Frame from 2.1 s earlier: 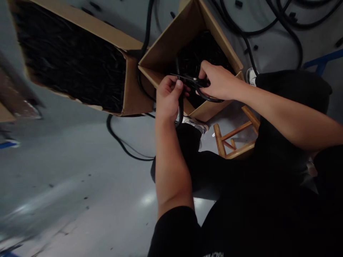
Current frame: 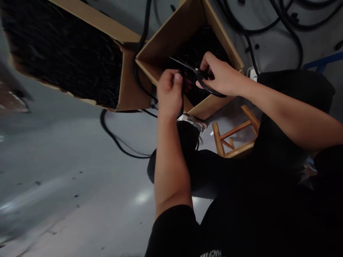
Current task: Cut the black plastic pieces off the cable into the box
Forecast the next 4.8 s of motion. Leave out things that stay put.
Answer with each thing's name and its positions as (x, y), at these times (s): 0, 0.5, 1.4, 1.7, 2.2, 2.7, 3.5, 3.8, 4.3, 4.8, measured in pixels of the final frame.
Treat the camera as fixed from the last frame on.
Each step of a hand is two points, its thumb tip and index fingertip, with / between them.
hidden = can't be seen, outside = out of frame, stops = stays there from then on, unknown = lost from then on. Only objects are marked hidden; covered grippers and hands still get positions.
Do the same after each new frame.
black scissors: (198, 73) (201, 80) (199, 84) (201, 83) (200, 78) (202, 83) (210, 77) (204, 76) (206, 74) (207, 74)
long black ribbed cable: (181, 104) (178, 90) (179, 93) (181, 94) (177, 92) (183, 100) (188, 89) (183, 87) (165, 103) (162, 100)
left hand: (180, 67)/(180, 79) (152, 59)/(160, 67) (164, 59)/(162, 67) (167, 61)/(162, 68) (162, 65)/(164, 65) (184, 72)/(181, 72) (194, 71)/(194, 77) (188, 71)/(188, 81) (198, 80)/(191, 75) (199, 81)/(192, 74)
right hand: (195, 86)/(201, 74) (196, 89)/(204, 79) (208, 97)/(203, 84) (209, 96)/(205, 83) (208, 93)/(204, 80) (207, 96)/(206, 82) (200, 92)/(208, 75) (198, 94)/(207, 78) (196, 88)/(210, 77) (199, 89)/(212, 77)

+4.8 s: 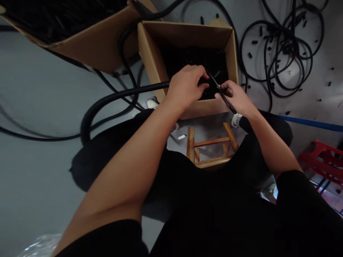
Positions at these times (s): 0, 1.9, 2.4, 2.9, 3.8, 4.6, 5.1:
long black ribbed cable: (163, 85) (197, 80) (180, 85) (187, 86) (201, 87) (160, 100) (185, 85)
left hand: (209, 89)/(206, 81) (207, 75)/(207, 84) (200, 63)/(195, 66) (205, 69)/(202, 76) (210, 83)/(204, 90) (207, 88)/(206, 86) (200, 69)/(192, 66)
right hand: (209, 95)/(220, 92) (207, 92)/(219, 89) (214, 99)/(219, 92) (212, 97)/(218, 92) (206, 95)/(217, 95) (207, 96)/(217, 97) (211, 102)/(212, 94)

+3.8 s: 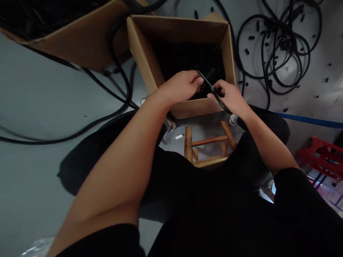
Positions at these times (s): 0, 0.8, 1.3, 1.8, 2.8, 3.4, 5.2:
long black ribbed cable: (196, 86) (154, 100) (180, 84) (187, 84) (198, 89) (176, 68) (127, 115)
left hand: (206, 81)/(200, 89) (203, 87)/(202, 85) (195, 67)/(186, 64) (196, 74)/(197, 76) (205, 93)/(202, 95) (183, 70)/(181, 72) (300, 184)/(286, 148)
right hand: (202, 94)/(213, 93) (203, 95)/(213, 96) (208, 101)/(209, 93) (205, 95)/(213, 91) (205, 98)/(217, 92) unknown

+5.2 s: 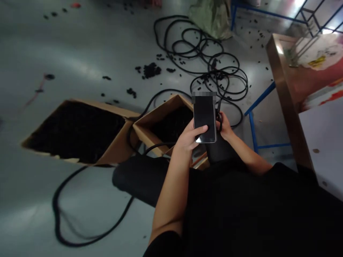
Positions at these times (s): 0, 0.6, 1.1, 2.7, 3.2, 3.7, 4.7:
black scissors: hidden (177, 106) (172, 116) hidden (175, 120) stops
smartphone: (205, 119) (158, 147) (159, 134) (156, 127) (158, 126) (155, 123) (159, 124)
left hand: (211, 127)/(207, 118) (159, 144)/(155, 134) (143, 124)/(153, 125) (135, 120)/(159, 119) (135, 121)/(159, 117) (137, 117)/(157, 115) (160, 127)/(157, 120)

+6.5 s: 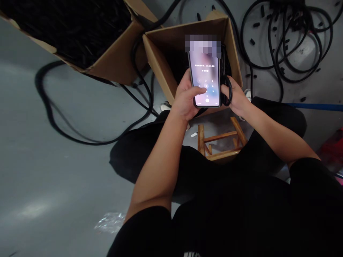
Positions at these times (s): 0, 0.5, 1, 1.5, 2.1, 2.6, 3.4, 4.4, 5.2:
left hand: (207, 89)/(201, 71) (206, 93)/(202, 71) (205, 93)/(202, 72) (207, 90)/(201, 73) (199, 81)/(201, 71) (202, 86)/(200, 70) (189, 70)/(204, 73) (186, 68)/(201, 70) (179, 63)/(200, 64)

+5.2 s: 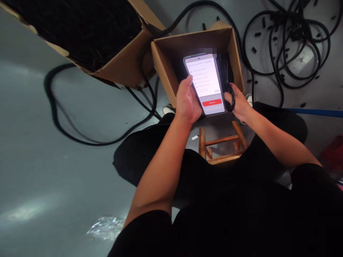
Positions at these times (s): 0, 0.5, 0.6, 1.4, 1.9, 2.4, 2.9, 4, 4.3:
left hand: (186, 69)/(205, 71) (183, 67)/(203, 68) (183, 67)/(203, 68) (187, 67)/(204, 70) (185, 65)/(203, 67) (187, 67)/(205, 70) (203, 79)/(205, 74) (199, 74)/(207, 78) (189, 69)/(205, 73)

